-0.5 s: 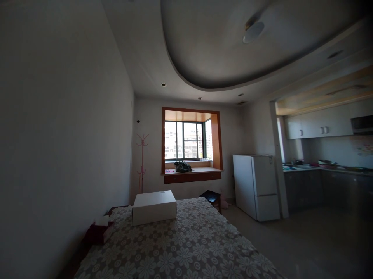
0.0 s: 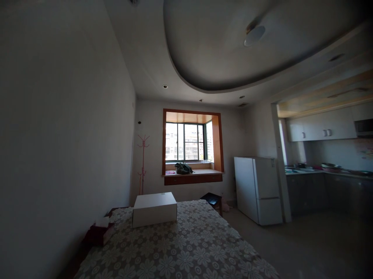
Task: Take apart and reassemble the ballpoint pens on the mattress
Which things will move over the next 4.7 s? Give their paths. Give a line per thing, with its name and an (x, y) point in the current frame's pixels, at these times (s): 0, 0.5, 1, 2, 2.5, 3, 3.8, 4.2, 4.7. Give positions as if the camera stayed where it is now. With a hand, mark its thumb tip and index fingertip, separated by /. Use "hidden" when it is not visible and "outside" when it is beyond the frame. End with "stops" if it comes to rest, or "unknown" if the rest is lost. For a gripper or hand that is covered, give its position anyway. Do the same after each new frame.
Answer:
left hand: (131, 239)/(139, 229) (147, 257)/(148, 247) outside outside outside outside outside outside outside

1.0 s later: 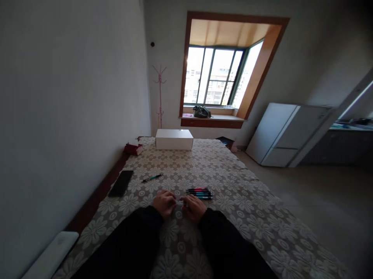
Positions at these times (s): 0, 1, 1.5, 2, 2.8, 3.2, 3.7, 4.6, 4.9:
left hand: (175, 205)/(176, 205) (176, 206)/(176, 205) (176, 207)/(176, 205) (174, 206)/(174, 206) (177, 206)/(177, 206) (176, 205)/(176, 204) (176, 204)/(176, 204) (179, 211)/(180, 210) (180, 213)/(181, 210)
right hand: (186, 207)/(180, 201) (185, 210)/(188, 208) (183, 211)/(185, 210) (187, 205)/(187, 207) (185, 214)/(186, 210) (185, 208)/(185, 209) (187, 208)/(185, 210) (182, 211)/(182, 211) (189, 207)/(188, 207)

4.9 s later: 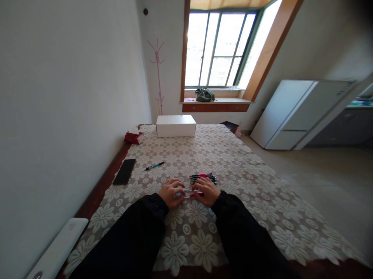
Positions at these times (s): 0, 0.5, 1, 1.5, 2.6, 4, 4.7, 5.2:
red ballpoint pen barrel: (197, 194) (192, 196) (192, 196) (192, 195) (201, 177) (192, 188) stops
left hand: (185, 200)/(185, 197) (186, 199)/(185, 198) (186, 200)/(185, 198) (187, 197)/(186, 195) (180, 187)/(181, 188) (182, 188)/(182, 187) (182, 189)/(181, 189) (183, 192)/(183, 187)
right hand: (193, 194)/(192, 193) (189, 198)/(189, 198) (190, 198)/(190, 197) (187, 197)/(187, 196) (199, 179)/(197, 178) (189, 190)/(187, 189) stops

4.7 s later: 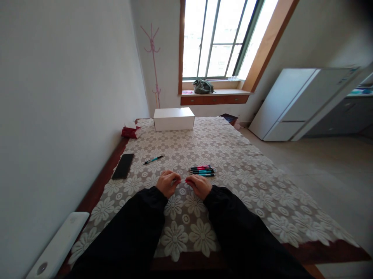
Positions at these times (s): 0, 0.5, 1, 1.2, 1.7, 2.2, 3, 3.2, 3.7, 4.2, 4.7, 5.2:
black pen grip and tip section: hidden hidden (173, 179) (173, 180) (173, 180) (175, 182) (173, 178) (175, 179) (178, 180) (180, 181) stops
left hand: (180, 181)/(179, 182) (181, 184)/(182, 180) (173, 184)/(172, 183) (174, 183)/(174, 183) (176, 183)/(176, 183) (180, 184)/(180, 184) (172, 181)/(176, 179) (174, 181)/(177, 179) (178, 182)/(180, 180) (181, 184)/(183, 182) stops

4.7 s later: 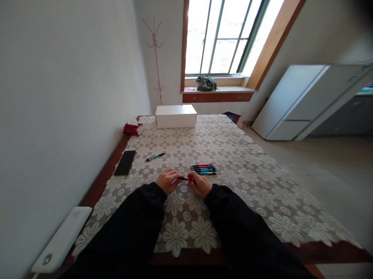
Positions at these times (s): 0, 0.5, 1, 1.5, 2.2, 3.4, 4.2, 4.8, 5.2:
left hand: (183, 181)/(184, 179) (183, 181)/(185, 180) (182, 179)/(184, 178) (182, 178)/(177, 184) (183, 180)/(182, 178) stops

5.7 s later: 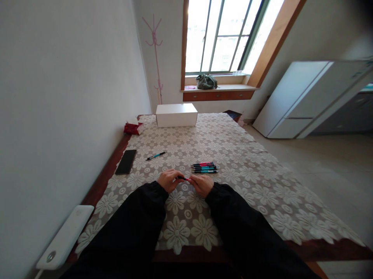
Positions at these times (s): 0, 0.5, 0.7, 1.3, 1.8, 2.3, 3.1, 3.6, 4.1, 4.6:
red ballpoint pen barrel: (191, 181) (190, 179) (190, 178) (190, 181) (191, 179) (192, 177) (204, 173) (205, 174) (205, 174) hidden
black pen grip and tip section: (182, 178) (182, 178) (181, 177) (181, 178) (183, 178) (184, 176) (196, 174) stops
blue and black ballpoint pen: (156, 156) (156, 156) (156, 156) (156, 156) (156, 156) (156, 156) (156, 156) (156, 156) (162, 160) (175, 161)
left hand: (184, 180)/(183, 179) (184, 180)/(183, 179) (183, 179)/(182, 178) (184, 180)/(183, 179) (182, 177)/(181, 180) (181, 175)/(179, 180) (177, 173)/(176, 171) (157, 165)/(154, 157) (155, 165)/(156, 164) (168, 164)/(167, 164)
right hand: (188, 181)/(190, 183) (188, 181)/(191, 183) (188, 180)/(190, 181) (189, 179)/(192, 185) (190, 178)/(191, 182) (191, 177)/(192, 178) (203, 173)/(202, 173) (204, 174)/(205, 173) (206, 173)/(205, 174) (195, 176)/(195, 177)

